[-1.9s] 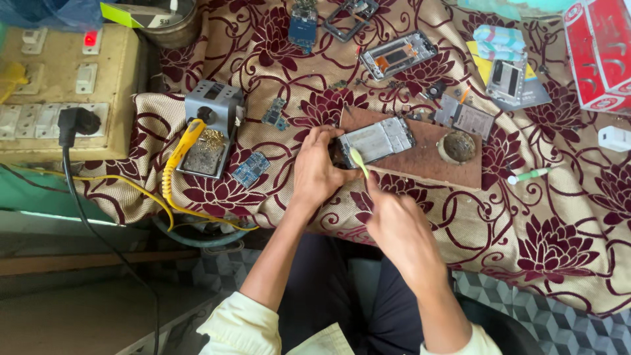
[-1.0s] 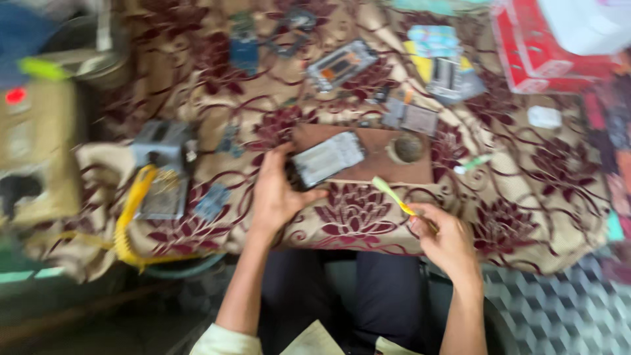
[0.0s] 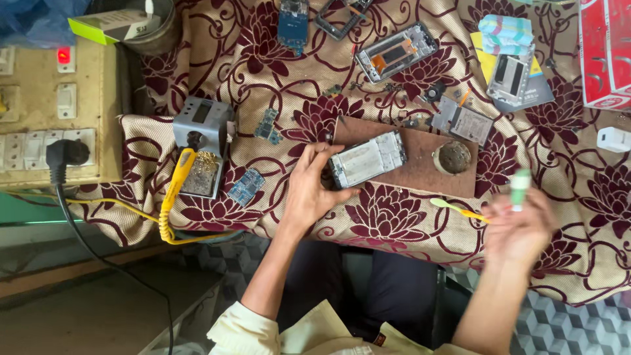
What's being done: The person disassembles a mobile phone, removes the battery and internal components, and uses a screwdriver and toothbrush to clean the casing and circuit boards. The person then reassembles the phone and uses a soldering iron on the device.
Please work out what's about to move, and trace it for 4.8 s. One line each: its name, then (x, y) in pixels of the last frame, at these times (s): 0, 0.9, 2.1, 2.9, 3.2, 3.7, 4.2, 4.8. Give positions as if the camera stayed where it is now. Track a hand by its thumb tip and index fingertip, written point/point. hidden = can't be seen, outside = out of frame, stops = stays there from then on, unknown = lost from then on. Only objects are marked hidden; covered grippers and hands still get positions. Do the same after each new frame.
green and white screwdriver: (519, 190) (380, 200) (359, 176) (374, 191) (374, 196) (372, 195) (364, 199) (361, 208)
right hand: (520, 205)/(523, 191) (379, 194)/(371, 186) (355, 167)/(353, 166) (379, 184)/(371, 178) (378, 190)/(370, 184) (374, 191)/(371, 184) (369, 199)/(366, 187) (361, 206)/(360, 192)

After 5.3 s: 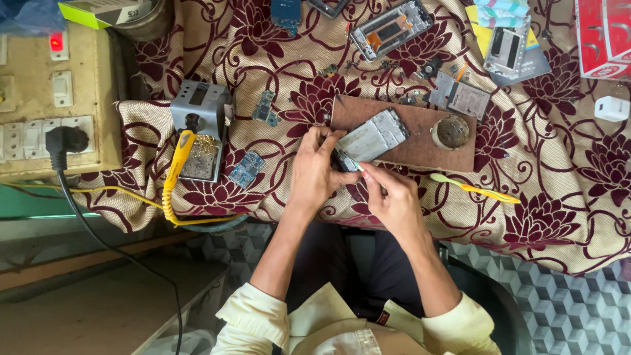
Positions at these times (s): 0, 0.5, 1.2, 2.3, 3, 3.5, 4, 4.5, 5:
green and white screwdriver: (366, 173) (364, 182) (425, 170) (437, 176) (435, 179) (406, 181) (395, 178) (379, 170) (389, 174)
left hand: (356, 180)/(341, 134) (359, 179)/(340, 131) (338, 163)/(335, 147) (339, 162)/(340, 159) (342, 150)/(321, 150) (331, 104)/(291, 55) (349, 189)/(321, 134) (343, 181)/(325, 140) (341, 181)/(326, 140)
right hand: (369, 177)/(364, 164) (371, 182)/(367, 170) (414, 177)/(410, 159) (417, 186)/(409, 173) (404, 180)/(408, 163) (368, 184)/(387, 164) (391, 179)/(397, 176) (374, 168)/(378, 155) (392, 172)/(394, 172)

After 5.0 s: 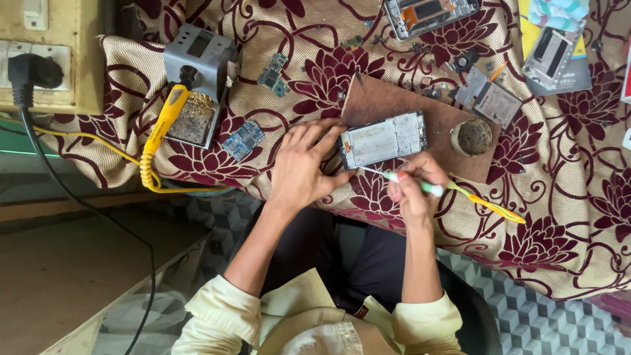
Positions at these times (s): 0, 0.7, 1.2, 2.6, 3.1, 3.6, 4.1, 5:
opened phone with silver interior: (383, 140) (384, 137) (383, 136) (401, 137) stops
green and white screwdriver: (404, 179) (383, 188) (373, 194) (596, 189) stops
yellow soldering iron: (176, 99) (176, 99) (176, 99) (149, 118) (162, 101) (175, 108) (191, 108) (461, 195)
left hand: (346, 175)/(339, 126) (344, 176)/(340, 128) (346, 175)/(340, 128) (149, 158)/(112, 140) (26, 7)/(36, 12) (91, 29)/(46, 7) (82, 228)/(103, 185) (302, 201)/(300, 189)
right hand: (403, 174)/(406, 175) (369, 167)/(366, 162) (359, 170)/(358, 165) (524, 223)/(531, 220) (341, 226)/(347, 209) (207, 153)/(147, 126) (200, 165)/(178, 145) (502, 213)/(506, 197)

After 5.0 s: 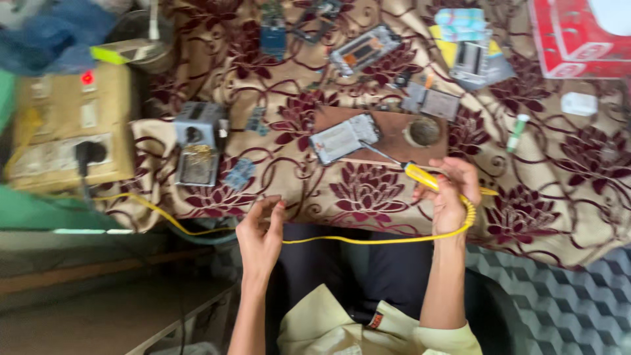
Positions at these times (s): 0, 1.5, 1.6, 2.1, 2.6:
yellow soldering iron: (414, 173) (466, 165) (466, 168) (471, 172) (477, 176)
left hand: (281, 204)/(279, 197) (325, 163)/(305, 148) (325, 163)/(305, 149) (324, 162)/(306, 148) (325, 158)/(307, 142)
right hand: (443, 173)/(443, 160) (485, 172)/(475, 162) (489, 174)/(475, 164) (495, 179)/(478, 168) (500, 181)/(482, 171)

